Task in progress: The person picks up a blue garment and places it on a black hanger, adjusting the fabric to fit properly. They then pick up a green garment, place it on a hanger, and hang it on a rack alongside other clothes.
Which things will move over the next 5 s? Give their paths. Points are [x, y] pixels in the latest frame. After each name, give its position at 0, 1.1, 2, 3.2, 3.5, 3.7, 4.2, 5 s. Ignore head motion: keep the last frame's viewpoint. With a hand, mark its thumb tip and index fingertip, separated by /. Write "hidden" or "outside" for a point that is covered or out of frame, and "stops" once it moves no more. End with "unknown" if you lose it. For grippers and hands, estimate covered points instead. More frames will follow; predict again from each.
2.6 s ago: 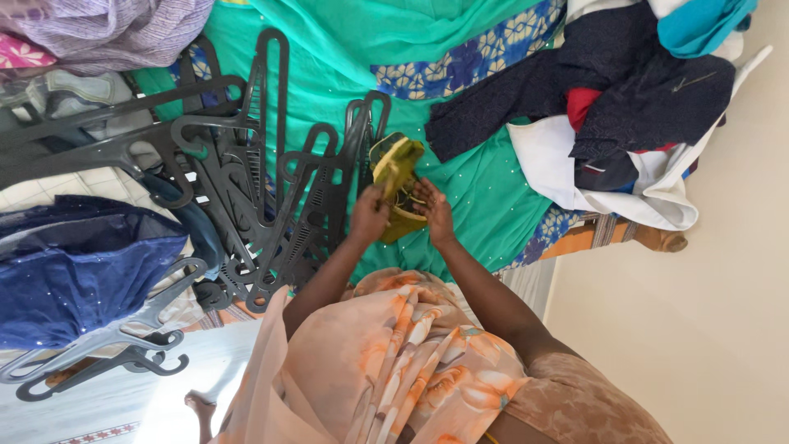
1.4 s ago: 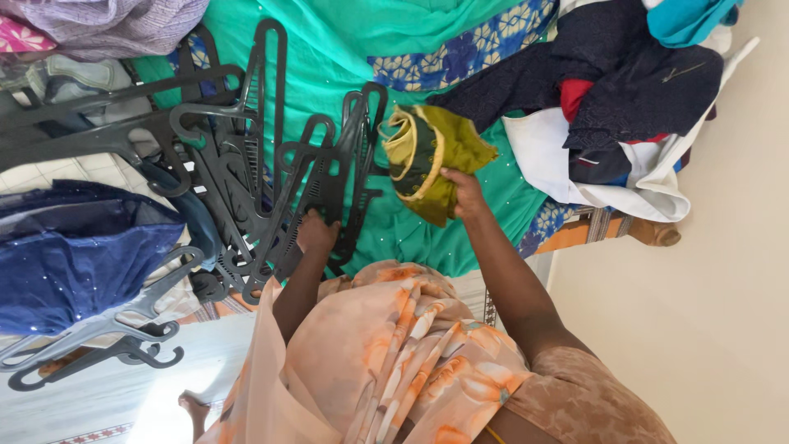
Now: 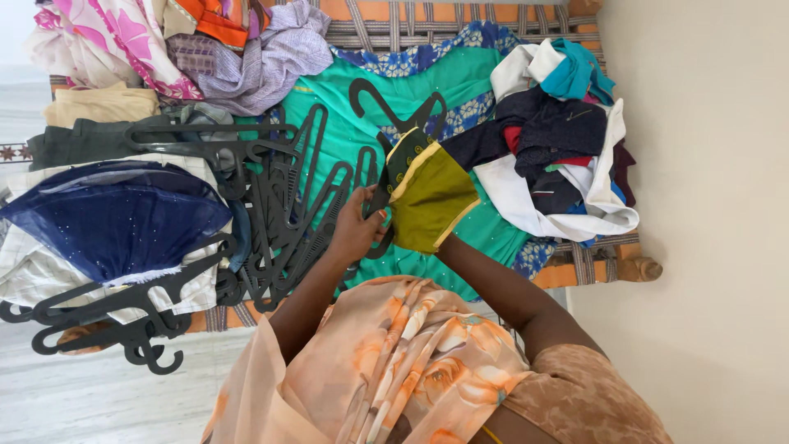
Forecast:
olive green garment with gold trim: [428, 191] [426, 188] [424, 214] [422, 199] [393, 183] [391, 197] [400, 204] [408, 195]
black plastic hanger: [392, 154] [392, 178] [404, 196] [390, 178] [384, 165] [387, 164] [400, 177] [411, 145]
left hand: [384, 212]/[378, 198] [400, 198]/[400, 192] [392, 215]/[398, 205] [379, 197]/[388, 177] [374, 188]/[384, 182] [374, 187]/[380, 187] [319, 166]/[334, 134] [362, 166]/[362, 154]
right hand: [391, 214]/[392, 194] [397, 224]/[391, 210] [388, 272]/[377, 224] [376, 250]/[358, 217] [387, 232]/[379, 207] [412, 181]/[413, 160] [449, 178]/[462, 162] [465, 168]/[487, 164]

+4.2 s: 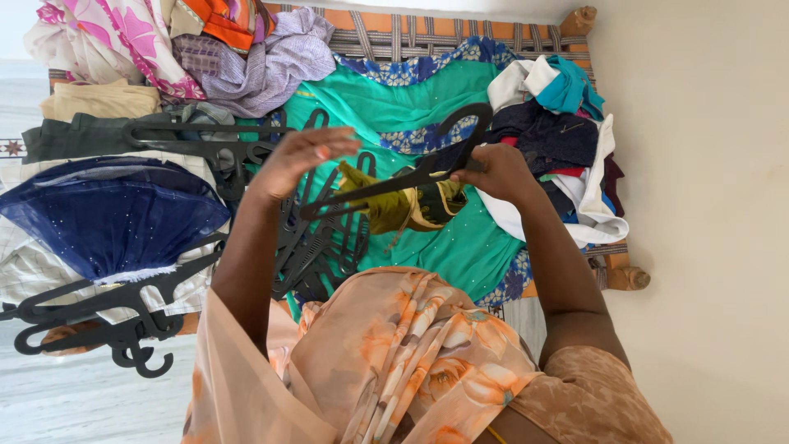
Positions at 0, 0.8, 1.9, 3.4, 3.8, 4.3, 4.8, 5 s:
olive green garment with gold trim: [404, 203] [414, 195] [403, 186] [375, 225] [274, 269] [261, 305] [263, 290] [232, 282]
black plastic hanger: [407, 176] [420, 145] [398, 134] [348, 211] [237, 258] [245, 309] [250, 276] [209, 266]
left hand: [330, 162]/[345, 132] [369, 165]/[368, 154] [359, 165]/[365, 160] [25, 358]/[5, 332] outside [208, 338]/[212, 322] [205, 314]/[212, 302] [166, 292]/[170, 280]
right hand: [453, 179]/[466, 165] [470, 169]/[492, 166] [450, 169]/[450, 179] [412, 204]/[420, 197] [318, 242]/[332, 232] [295, 279]/[296, 268] [310, 260]/[300, 245] [278, 241]/[277, 232]

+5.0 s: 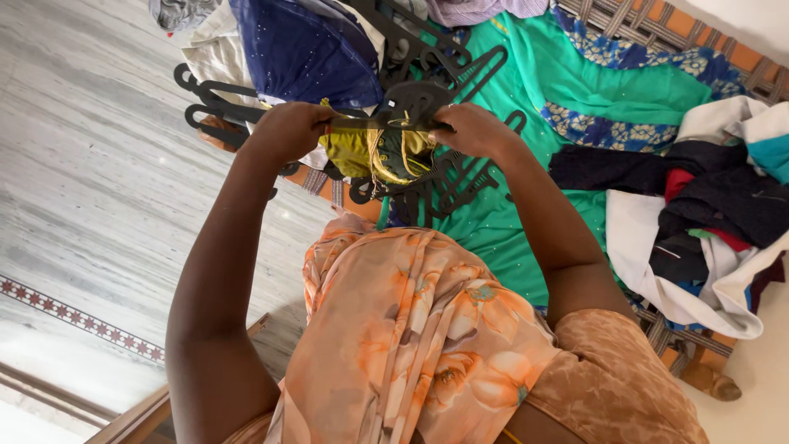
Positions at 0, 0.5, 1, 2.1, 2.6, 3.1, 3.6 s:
olive green garment with gold trim: [376, 150] [320, 16] [295, 31] [297, 52] [289, 49] [287, 62] [290, 45]
black plastic hanger: [380, 121] outside [274, 72] [264, 68] stops
left hand: [328, 126]/[333, 119] outside [236, 72]/[253, 64] [276, 36]/[271, 27] [268, 25]/[258, 21] [259, 68]/[266, 45] [271, 12]/[269, 4]
right hand: [433, 137]/[432, 130] [368, 17]/[366, 4] [318, 105]/[317, 81] [325, 68]/[354, 57] [334, 63]/[348, 57] [332, 86]/[337, 84] [337, 54]/[348, 45]

